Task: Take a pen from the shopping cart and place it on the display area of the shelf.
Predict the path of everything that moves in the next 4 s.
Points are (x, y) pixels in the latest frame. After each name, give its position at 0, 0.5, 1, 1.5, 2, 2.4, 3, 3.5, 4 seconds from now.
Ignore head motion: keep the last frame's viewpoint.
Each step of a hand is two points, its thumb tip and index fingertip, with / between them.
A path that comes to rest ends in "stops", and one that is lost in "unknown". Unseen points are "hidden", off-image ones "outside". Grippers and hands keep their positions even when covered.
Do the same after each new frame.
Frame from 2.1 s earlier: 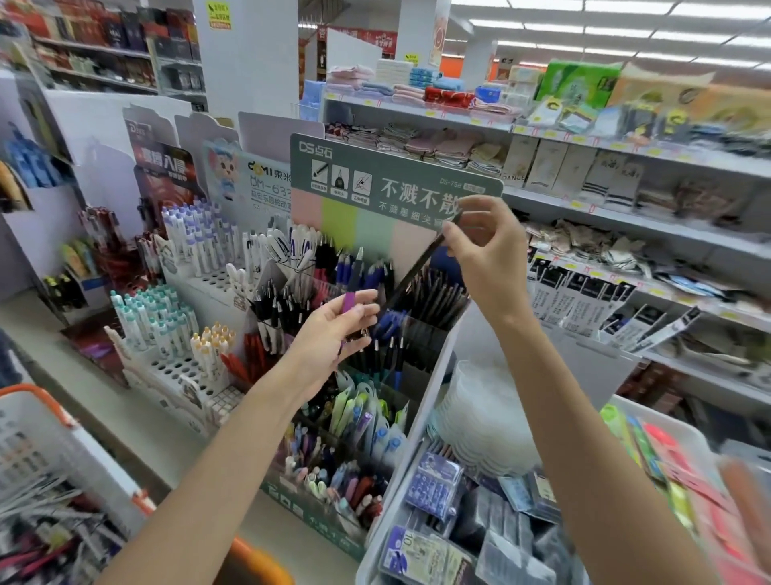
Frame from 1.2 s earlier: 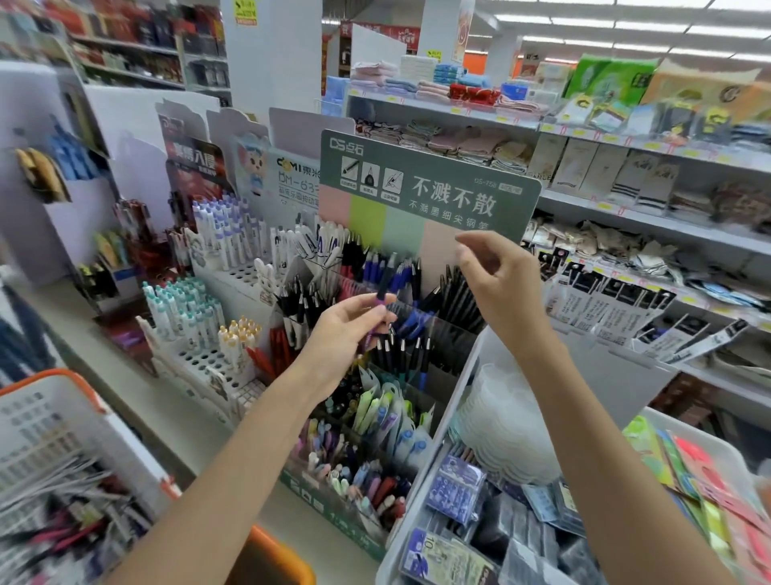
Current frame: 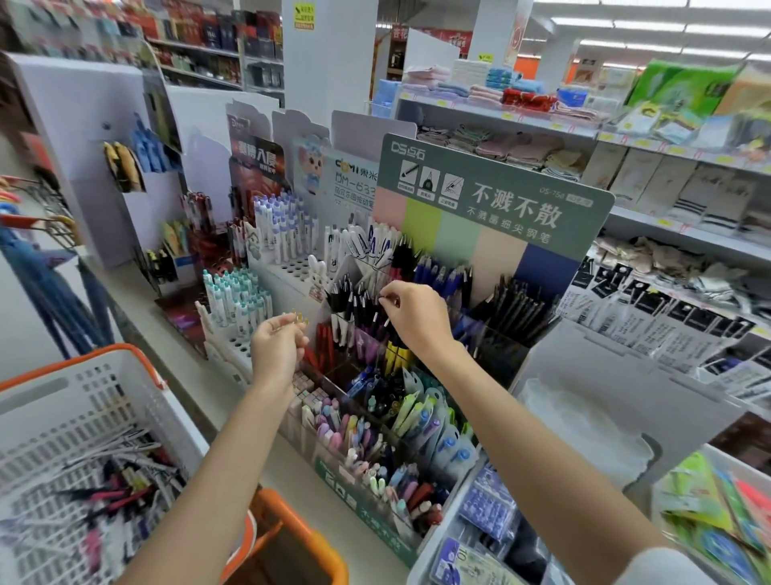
pink pen with black grip: hidden hidden (89, 546) (89, 546) (94, 528) (118, 541) outside (120, 559) (9, 507)
white pen with black grip: hidden hidden hidden hidden hidden hidden (141, 583) (131, 564) (24, 493)
blue pen: hidden hidden hidden (149, 549) (149, 549) outside outside (105, 584) (27, 475)
left hand: (297, 342)/(297, 321) (218, 386)/(229, 369) outside (79, 582)/outside (151, 529)/(80, 546) (165, 569)/(116, 557) outside (139, 584)/outside (70, 478)/(87, 472)
right hand: (382, 296)/(382, 294) (308, 334)/(299, 326) (203, 497)/(192, 493) (202, 514)/(205, 513) (201, 513)/(204, 516) (204, 512)/(208, 514) (205, 507)/(211, 515) (206, 506)/(213, 511) (179, 434)/(180, 443)

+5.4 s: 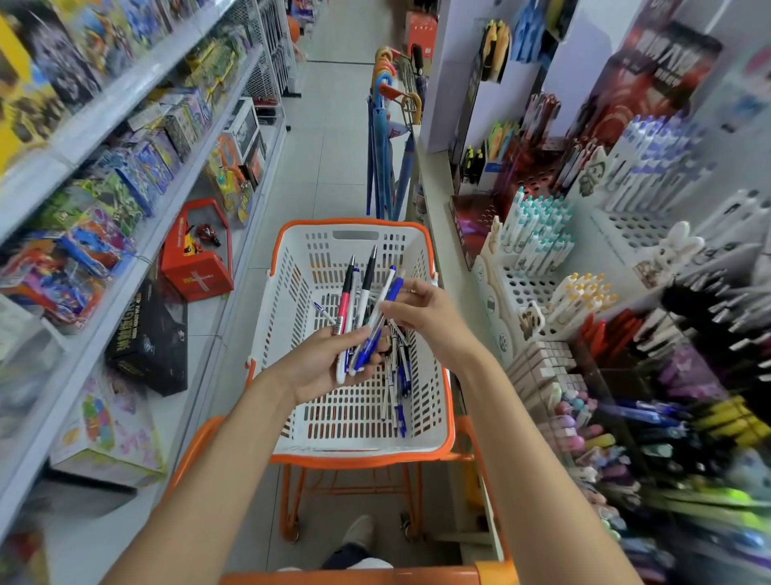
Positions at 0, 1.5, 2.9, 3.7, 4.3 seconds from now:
pink pen with black grip: (345, 309) (296, 283) (541, 312) (724, 311) (679, 261)
white pen with black grip: (363, 302) (309, 281) (556, 313) (752, 313) (712, 258)
blue pen: (378, 323) (342, 293) (602, 338) outside outside
white pen with blue clip: (376, 311) (349, 289) (586, 337) outside outside
white pen with blue clip: hidden hidden (569, 328) outside (727, 286)
left hand: (374, 331)/(387, 336) (340, 285)/(343, 279) (560, 356)/(564, 364) (752, 363)/(765, 374) (716, 312)/(720, 323)
right hand: (380, 307)/(382, 293) (344, 319)/(349, 315) (628, 312)/(643, 286) outside outside

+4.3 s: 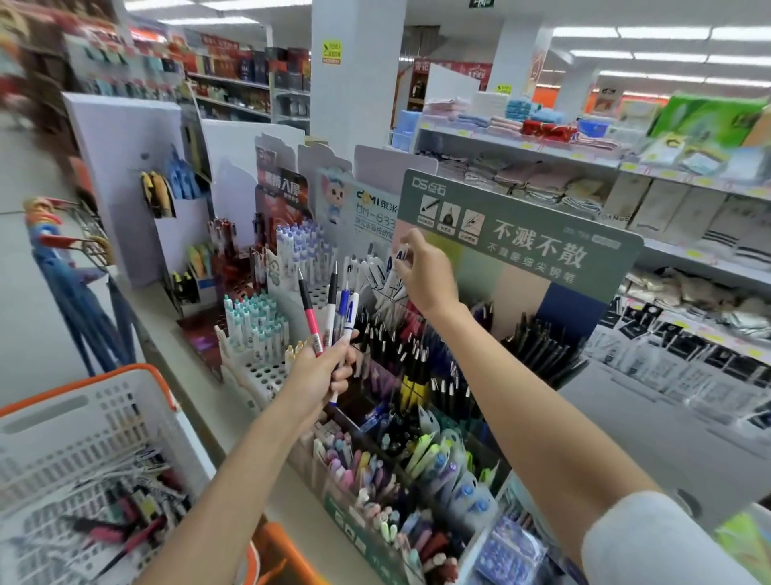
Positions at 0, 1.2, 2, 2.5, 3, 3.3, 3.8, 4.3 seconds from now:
pink pen with black grip: (311, 318) (295, 302) (318, 306) (384, 302) (358, 310) (360, 314) (364, 316) (377, 321)
white pen with black grip: (331, 308) (316, 291) (343, 293) (407, 288) (381, 297) (383, 301) (387, 304) (402, 312)
blue pen: (342, 314) (326, 313) (349, 309) (451, 293) (461, 297) (456, 297) (454, 309) (453, 314)
white pen with blue clip: (351, 320) (402, 249) (398, 280) hidden hidden hidden hidden hidden
left hand: (350, 338)/(357, 343) (332, 320)/(348, 311) (356, 324)/(375, 319) (415, 318)/(435, 317) (392, 323)/(413, 323) (393, 327)/(414, 327) (397, 329)/(418, 330) (411, 338)/(431, 340)
right hand: (397, 265)/(400, 250) (409, 233)/(413, 218) (412, 247)/(404, 242) (476, 251)/(482, 241) (484, 264)/(489, 254) (470, 263)/(476, 253) (462, 290)/(465, 284) (463, 295)/(460, 301)

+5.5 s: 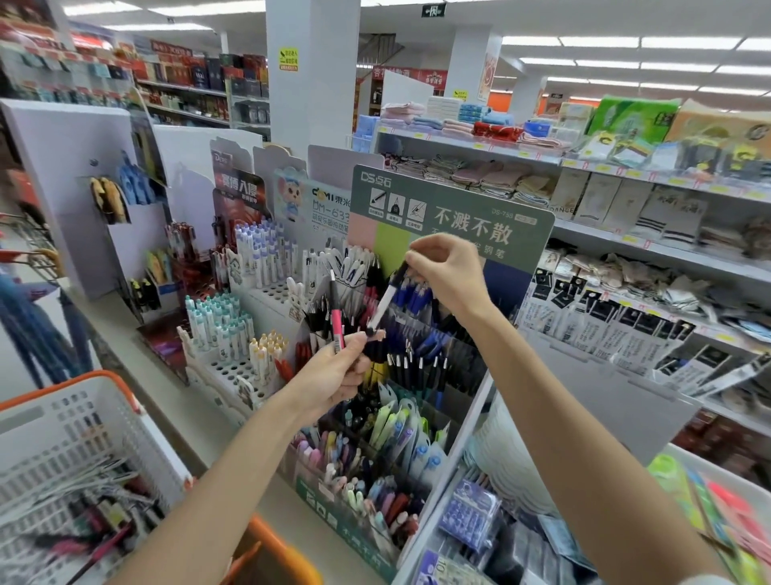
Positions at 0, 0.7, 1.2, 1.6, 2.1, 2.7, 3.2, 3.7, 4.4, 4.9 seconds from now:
pink pen with black grip: (337, 321) (256, 327) (266, 329) (267, 333) (263, 338) (264, 339) (289, 337) (391, 330) (371, 283) hidden
white pen with black grip: (385, 298) (328, 301) (311, 298) (318, 305) (327, 300) (324, 318) hidden hidden hidden hidden
left hand: (363, 339)/(382, 336) (254, 338)/(270, 357) (265, 337)/(282, 360) (263, 339)/(283, 363) (260, 343)/(280, 366) (262, 344)/(281, 368) (290, 354)/(303, 344) (393, 342)/(404, 339) (308, 340)/(318, 335) (260, 385)/(273, 380)
right hand: (408, 258)/(409, 253) (338, 273)/(338, 270) (326, 278)/(324, 275) (328, 277)/(328, 276) (347, 267)/(343, 265) (333, 290)/(324, 297) (359, 281)/(351, 276) (407, 296)/(404, 285) (383, 253)/(384, 251) (333, 290)/(323, 291)

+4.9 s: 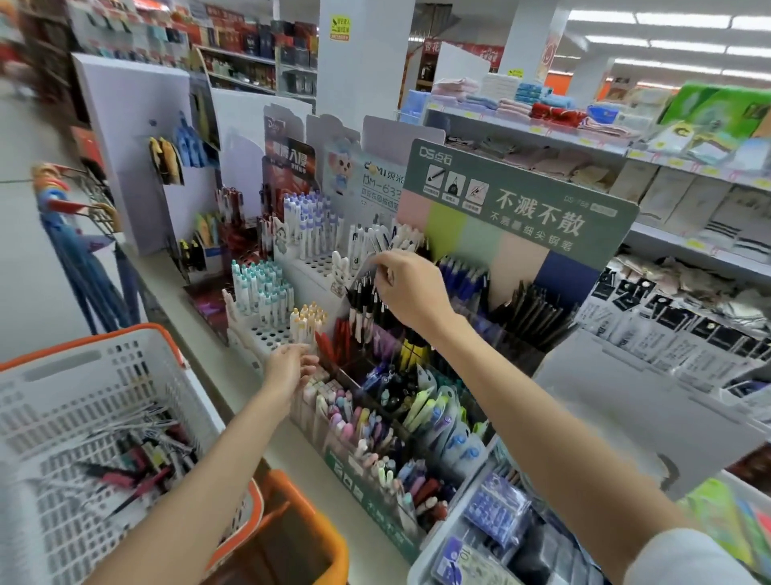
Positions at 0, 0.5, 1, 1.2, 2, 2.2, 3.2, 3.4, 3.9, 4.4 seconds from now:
bunch of teal, pink and black pens: hidden (115, 477) (115, 477) (115, 477) (124, 464) (139, 481) (50, 435) (65, 416) (75, 433) (81, 431)
left hand: (300, 355)/(312, 352) (158, 509)/(168, 505) (96, 540)/(91, 553) (86, 510)/(69, 541) (143, 480)/(97, 485) (147, 510)/(122, 496) (84, 420)/(86, 415) (105, 409)/(99, 404) (108, 436)/(126, 436) (106, 442)/(127, 416)
right hand: (382, 269)/(372, 268) (241, 445)/(236, 447) (225, 464)/(226, 434) (226, 461)/(228, 433) (220, 460)/(224, 434) (219, 462)/(224, 435) (197, 417)/(210, 410) (179, 420)/(138, 449) (84, 415)/(78, 425) (100, 415)/(99, 407)

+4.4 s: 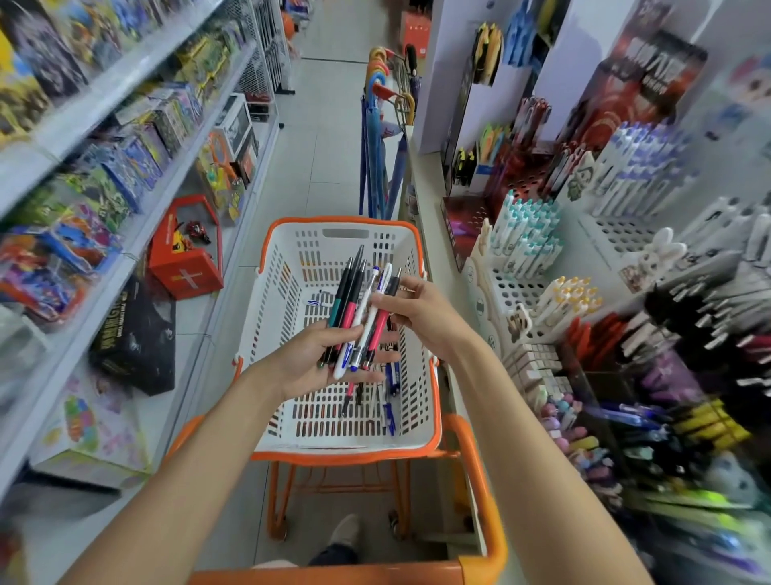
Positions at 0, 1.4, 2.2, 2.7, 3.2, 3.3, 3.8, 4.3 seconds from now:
bunch of teal, pink and black pens: (359, 315) (314, 310) (309, 289) (340, 305) (355, 317) (355, 314) (357, 313) (390, 295)
white pen with blue clip: (364, 308) (398, 249) (374, 286) (363, 312) (373, 336) (372, 335) (373, 334) (403, 317)
left hand: (370, 331)/(388, 316) (342, 318)/(354, 313) (332, 295)/(343, 289) (361, 326)/(371, 314) (370, 345)/(382, 327) (371, 342)/(381, 325) (372, 333)/(387, 318) (410, 318)/(415, 311)
right hand: (371, 304)/(371, 295) (411, 244)/(407, 247) (386, 258)/(398, 231) (365, 277)/(372, 266) (368, 271)/(362, 272) (372, 270)/(364, 270) (392, 286)/(368, 268) (414, 265)/(402, 250)

